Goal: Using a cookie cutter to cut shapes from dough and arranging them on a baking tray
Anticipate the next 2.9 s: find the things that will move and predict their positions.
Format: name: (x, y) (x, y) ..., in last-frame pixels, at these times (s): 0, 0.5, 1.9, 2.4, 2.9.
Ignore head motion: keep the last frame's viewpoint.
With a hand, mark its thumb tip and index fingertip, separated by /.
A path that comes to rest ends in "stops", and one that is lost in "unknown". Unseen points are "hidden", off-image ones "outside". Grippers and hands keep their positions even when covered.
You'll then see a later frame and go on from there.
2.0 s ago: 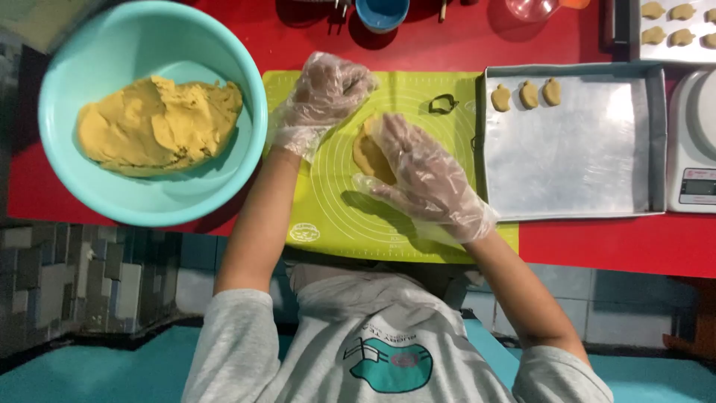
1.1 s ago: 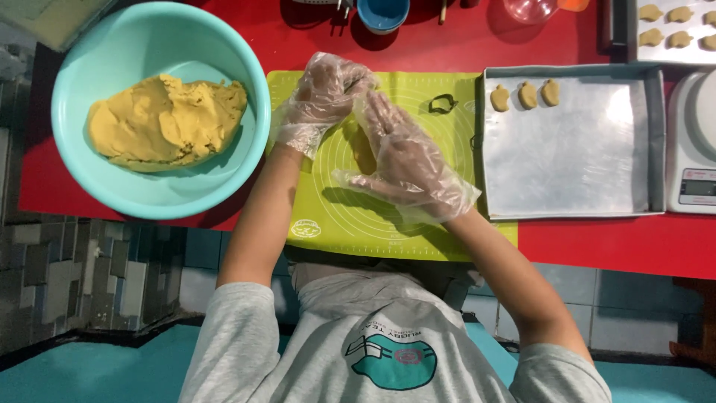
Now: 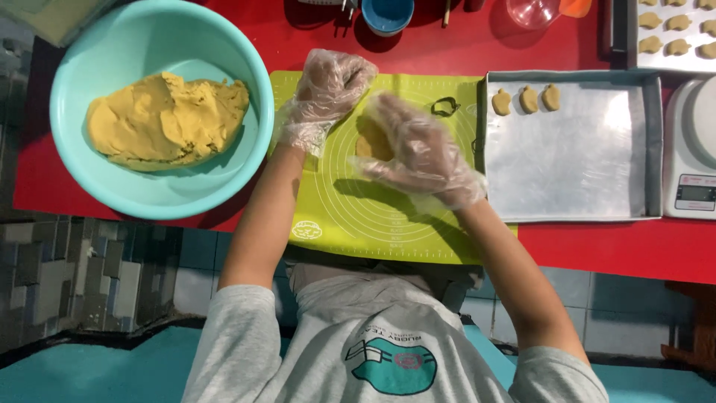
flattened piece of yellow dough: (380, 140) (382, 140) (391, 152) stops
right hand: (356, 154)/(371, 134) (372, 168)/(386, 105) (400, 177)/(419, 139) (391, 182)/(407, 147) (382, 189)/(412, 123)

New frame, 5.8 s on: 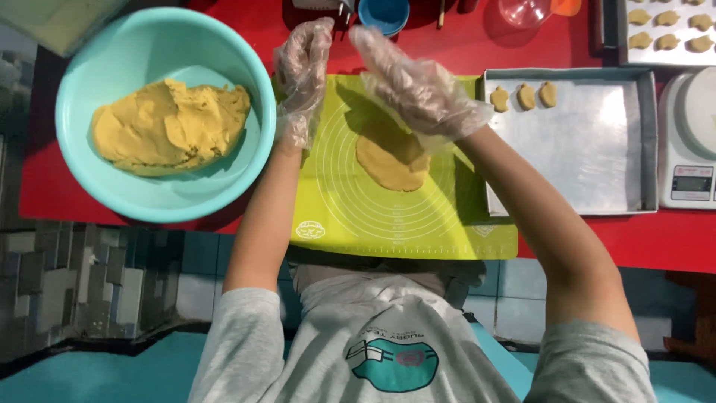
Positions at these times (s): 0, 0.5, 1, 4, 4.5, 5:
small metal cookie cutter: (442, 103) (442, 103) (442, 103) (444, 109) (439, 136) (443, 135)
left hand: (322, 33)/(330, 36) (319, 37)/(325, 29) (301, 42)/(321, 28) (331, 40)/(337, 31) (332, 39)/(339, 35) (339, 42)/(347, 38)
right hand: (369, 87)/(358, 44) (345, 94)/(348, 44) (326, 110)/(340, 67) (436, 113)/(449, 112) (438, 146)/(441, 118) (444, 135)/(442, 118)

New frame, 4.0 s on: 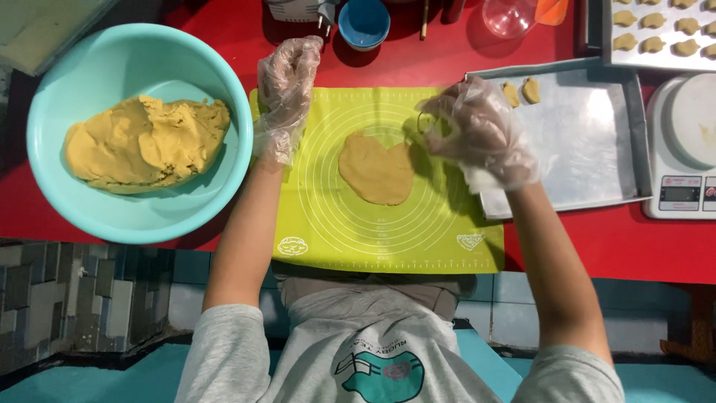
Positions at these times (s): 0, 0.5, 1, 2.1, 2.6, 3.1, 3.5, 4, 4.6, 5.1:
small metal cookie cutter: (428, 123) (424, 150) (429, 148) (406, 156) (401, 150) (401, 150) (401, 150) (401, 150) (401, 150) (399, 142)
green silicone baking mat: (380, 179) (380, 179) (380, 179) (380, 179) (380, 179) (376, 185) (379, 181) (369, 172) (364, 164) (364, 164)
left hand: (310, 55)/(318, 45) (311, 54)/(319, 49) (319, 57)/(327, 52) (319, 59)/(329, 55) (345, 68)/(350, 74) (295, 159)/(253, 146) (284, 145)/(265, 163) (263, 134)/(251, 125) (330, 110)/(326, 107) (348, 58)/(351, 62)
right hand: (419, 128)/(433, 127) (422, 161)/(426, 132) (429, 150)/(427, 132) (406, 158)/(408, 143) (435, 151)/(434, 136) (480, 90)/(476, 114) (452, 80)/(454, 92) (454, 86)/(456, 110) (432, 121)/(436, 117) (394, 156)/(416, 135)

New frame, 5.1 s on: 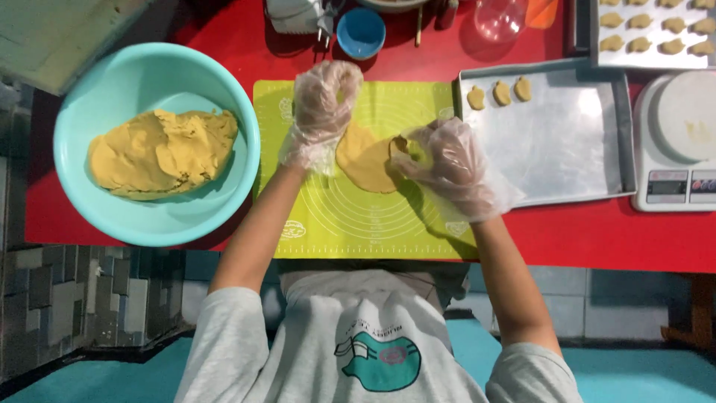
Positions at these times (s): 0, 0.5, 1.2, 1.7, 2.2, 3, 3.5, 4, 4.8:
left hand: (349, 73)/(352, 76) (335, 71)/(341, 69) (340, 73)/(347, 73) (342, 75)/(348, 76) (343, 75)/(346, 78) (343, 75)/(346, 80) (379, 103)/(373, 108) (390, 151)/(377, 116) (373, 95)/(362, 103)
right hand: (393, 162)/(413, 142) (388, 150)/(396, 132) (393, 164)/(409, 126) (391, 154)/(396, 135) (397, 149)/(401, 132) (393, 147)/(402, 143) (433, 133)/(443, 102) (398, 154)/(410, 138) (400, 151)/(403, 128)

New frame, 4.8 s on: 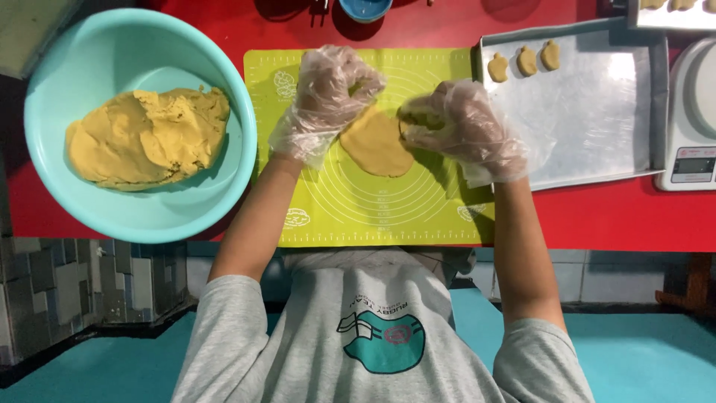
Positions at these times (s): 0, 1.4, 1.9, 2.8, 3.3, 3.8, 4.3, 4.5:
left hand: (383, 67)/(370, 76) (386, 108)/(356, 80) (389, 108)/(358, 79) (388, 98)/(360, 113) (386, 101)/(359, 109) (381, 96)/(357, 110) stops
right hand: (413, 130)/(416, 102) (406, 128)/(434, 108) (406, 122)/(415, 108) (466, 89)/(459, 73) (410, 127)/(432, 101) (423, 133)/(437, 119) (399, 142)/(408, 131) (447, 120)/(432, 120)

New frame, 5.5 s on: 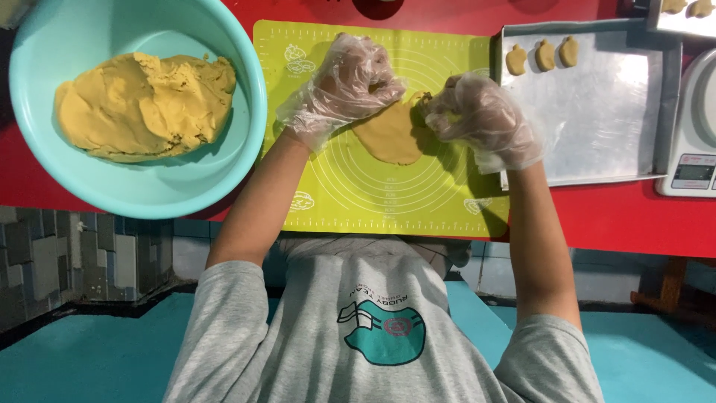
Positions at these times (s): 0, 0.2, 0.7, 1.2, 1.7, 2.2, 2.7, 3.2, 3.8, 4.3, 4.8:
small metal cookie cutter: (426, 107) (462, 99) (642, 67) (632, 40) (630, 57) (630, 57) (630, 57) (630, 57) (620, 73) (628, 74) (613, 77)
deep metal baking tray: (588, 103) (588, 103) (588, 103) (588, 103) (588, 103) (586, 111) (546, 116) (572, 121) stops
left hand: (395, 76)/(372, 69) (394, 72)/(374, 83) (404, 71)/(383, 86) (410, 77)/(386, 79) (409, 77)/(384, 82) (398, 84)/(372, 91) (402, 73)/(381, 84) (472, 50)/(468, 50) (508, 45)/(511, 12) (520, 35)/(524, 19) (575, 97)/(573, 69)
right hand: (440, 119)/(445, 103) (462, 99)/(477, 107) (697, 87)/(678, 60) (711, 60)/(661, 32) (682, 132)/(659, 124) (621, 160)/(620, 152) (587, 196)/(597, 187) (646, 139)/(665, 150) (589, 84)/(599, 97) (604, 79)/(604, 86) (594, 79)/(598, 75)

